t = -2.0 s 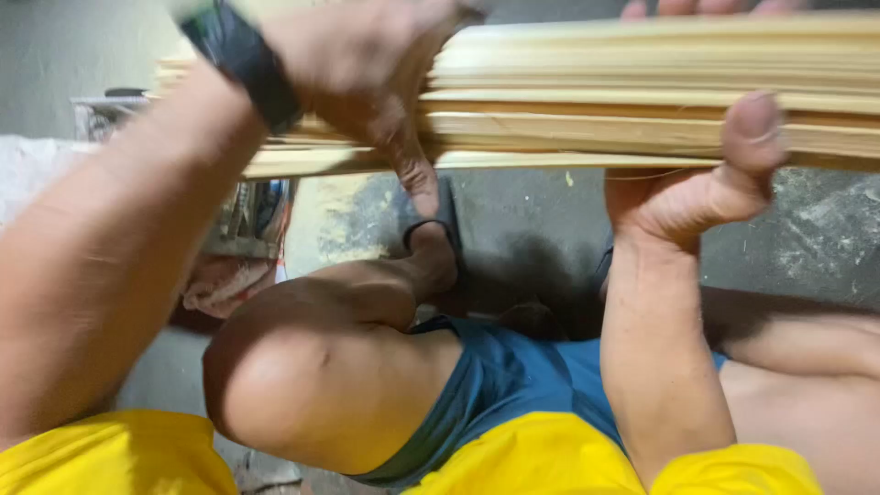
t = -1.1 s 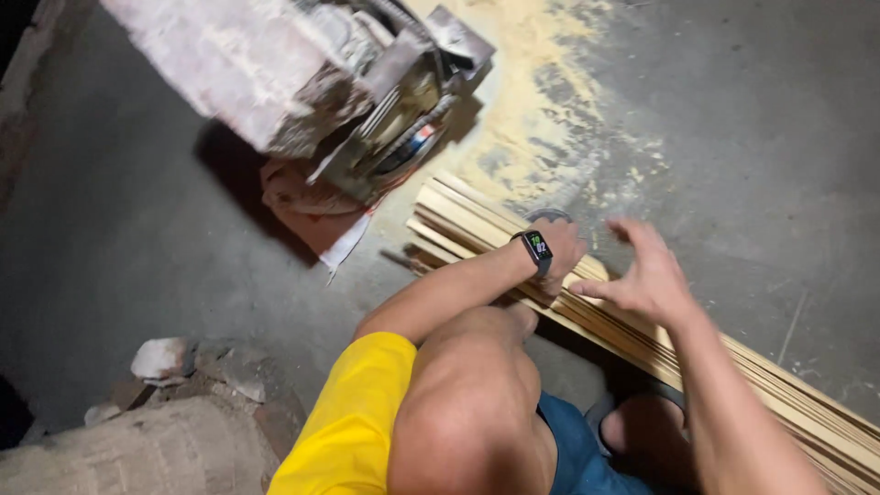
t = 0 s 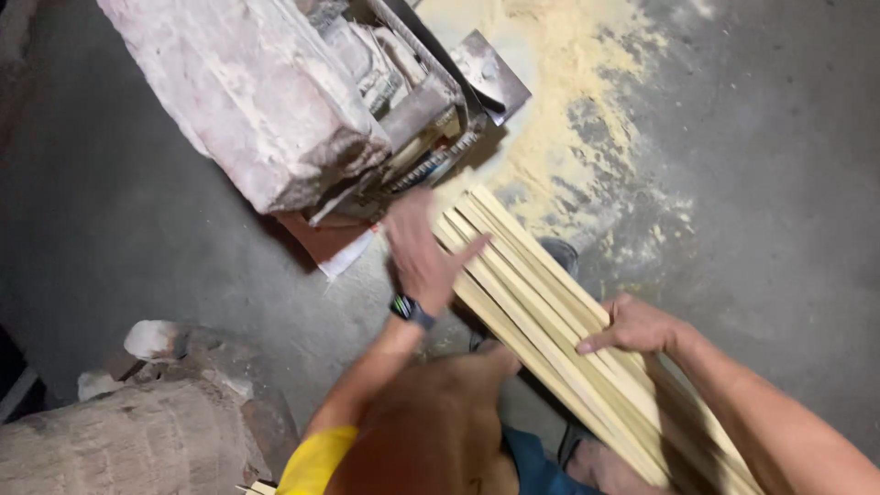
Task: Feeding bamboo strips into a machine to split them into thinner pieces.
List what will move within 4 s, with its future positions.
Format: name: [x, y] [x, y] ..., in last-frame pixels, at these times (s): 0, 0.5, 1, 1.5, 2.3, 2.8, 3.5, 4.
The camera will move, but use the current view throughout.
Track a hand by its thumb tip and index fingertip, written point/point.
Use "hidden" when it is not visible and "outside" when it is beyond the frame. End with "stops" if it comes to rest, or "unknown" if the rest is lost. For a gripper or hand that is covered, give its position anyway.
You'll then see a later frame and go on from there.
large bundle of bamboo strips: [591, 351] [579, 356] [540, 306] stops
small bundle of bamboo strips: hidden [632, 304] [611, 284] [595, 275] [586, 269] [594, 276] stops
single thin bamboo strip: hidden hidden hidden hidden [655, 123] [682, 126] stops
left hand: [490, 239]/[450, 213] [557, 265]/[540, 256] [502, 169]/[508, 144] [515, 174]/[526, 164] [506, 171]/[508, 154] [513, 161]/[523, 158] [511, 169]/[516, 164] [511, 159]/[524, 158]
right hand: [585, 354]/[582, 331] [612, 323]/[611, 312] [575, 259]/[580, 245] [568, 237]/[577, 230] [550, 172]/[532, 143] [580, 216]/[580, 210] [530, 160]/[520, 133] [568, 183]/[563, 173]

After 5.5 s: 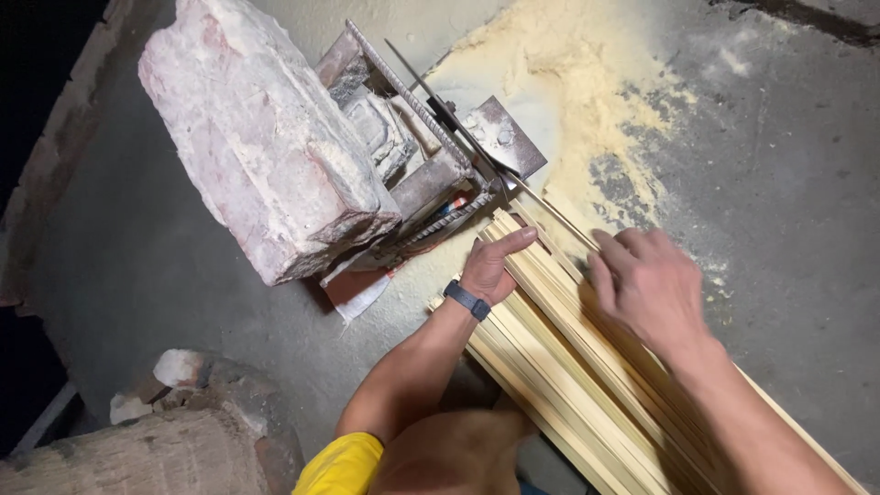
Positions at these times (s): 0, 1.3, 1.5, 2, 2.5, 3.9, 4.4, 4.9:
small bundle of bamboo strips: [619, 357] [610, 351] [607, 350] [606, 350] [607, 344] [608, 351] [602, 361] [607, 354]
right hand: [585, 252]/[582, 245] [543, 218]/[540, 213] [557, 228]/[554, 227] [556, 234]/[552, 217] [593, 270]/[596, 253] [543, 221]/[546, 225] [602, 281]/[594, 278] [594, 264]/[582, 251]

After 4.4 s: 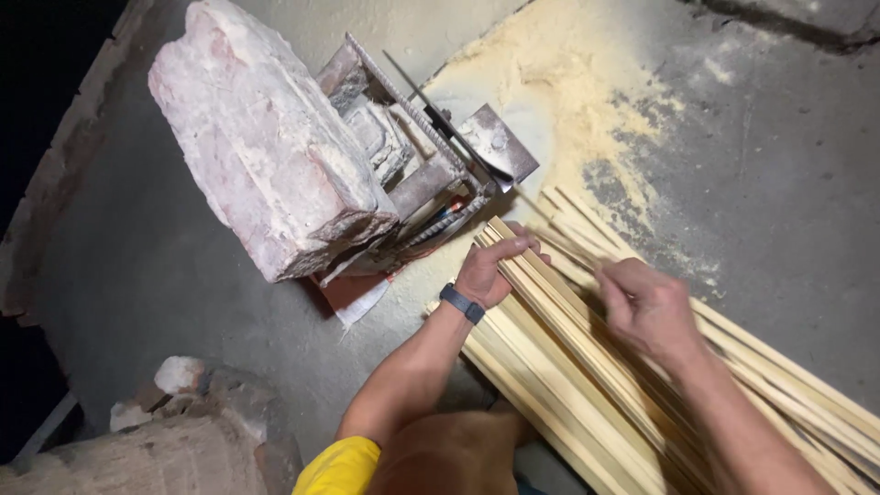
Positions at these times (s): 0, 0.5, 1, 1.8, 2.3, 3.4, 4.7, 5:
small bundle of bamboo strips: [598, 357] [603, 350] [594, 348] [598, 347] [594, 336] [586, 337] [596, 350] [593, 349]
right hand: [596, 279]/[588, 276] [588, 262]/[577, 249] [550, 234]/[552, 229] [543, 226]/[543, 222] [575, 267]/[574, 245] [553, 231]/[543, 219] [582, 261]/[580, 242] [582, 273]/[582, 251]

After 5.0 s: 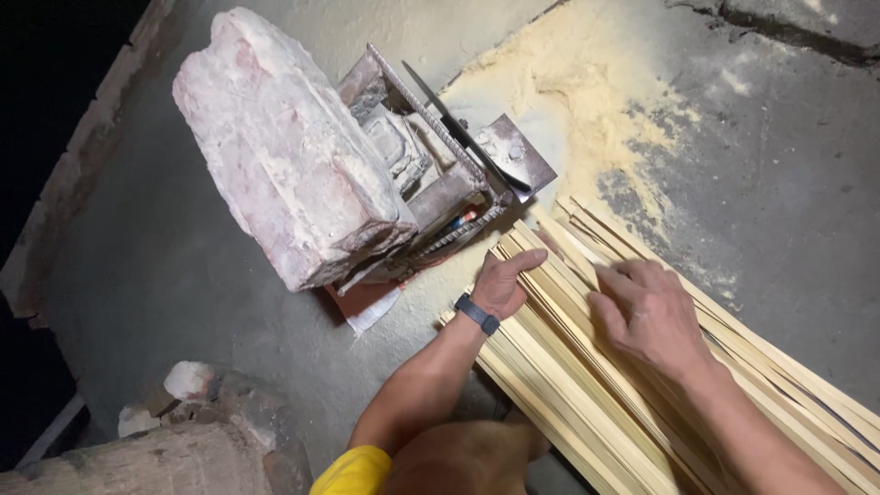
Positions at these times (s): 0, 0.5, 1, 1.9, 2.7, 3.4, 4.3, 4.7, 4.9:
right hand: [601, 291]/[601, 269] [567, 255]/[559, 225] [613, 291]/[606, 265] [598, 290]/[598, 271] [593, 287]/[589, 265] [601, 298]/[608, 274] [551, 228]/[549, 227] [604, 292]/[603, 268] [602, 305]/[600, 285]

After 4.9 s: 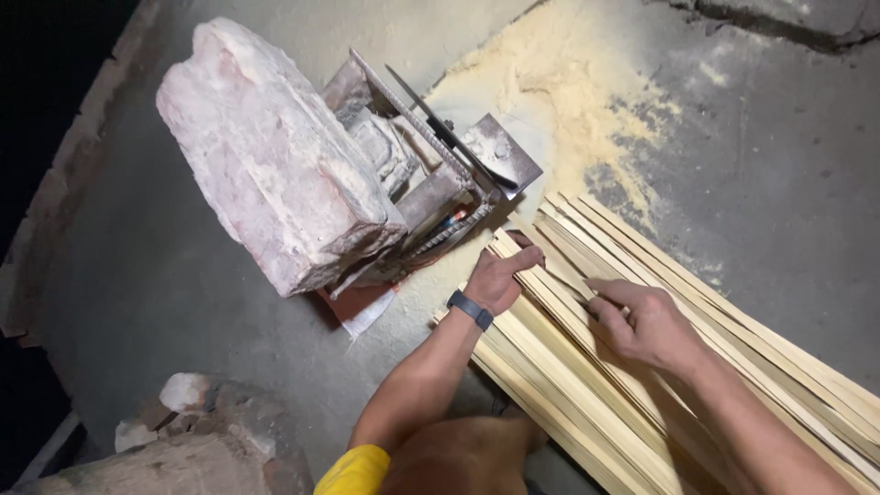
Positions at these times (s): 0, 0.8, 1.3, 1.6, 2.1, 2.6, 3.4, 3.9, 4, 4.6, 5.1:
small bundle of bamboo strips: [616, 366] [619, 365] [625, 370] [620, 364] [628, 375] [620, 360] [621, 366] [634, 378] [633, 379] [631, 369] [626, 364]
right hand: [593, 304]/[590, 285] [550, 246]/[542, 219] [593, 288]/[590, 271] [558, 238]/[548, 236] [589, 300]/[602, 271] [542, 237]/[539, 219] [548, 247]/[541, 217] [606, 301]/[608, 282] [601, 300]/[594, 294] [565, 253]/[569, 248] [557, 247]/[550, 223]

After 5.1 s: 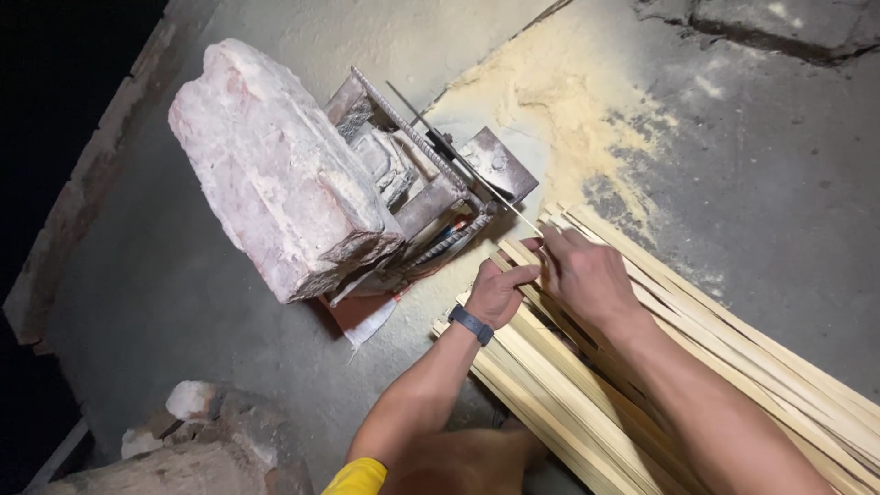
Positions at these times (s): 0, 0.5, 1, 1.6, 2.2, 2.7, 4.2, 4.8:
large bundle of bamboo strips: [550, 408] [550, 408] [550, 408] [550, 408] [550, 408] [550, 408] outside outside
small bundle of bamboo strips: [622, 371] [626, 376] [618, 372] [622, 380] [703, 348] [703, 348] [748, 432] [765, 427]
left hand: [533, 268]/[536, 245] [536, 261]/[534, 251] [533, 269]/[534, 254] [532, 259]/[534, 256] [530, 260]/[536, 249] [535, 263]/[539, 264] [479, 356]/[487, 317] [459, 398]/[488, 340]
right hand: [551, 254]/[544, 231] [596, 290]/[593, 271] [538, 245]/[539, 228] [578, 298]/[576, 284] [560, 257]/[553, 236] [578, 291]/[575, 267] [643, 403]/[690, 340] [692, 432]/[738, 368]

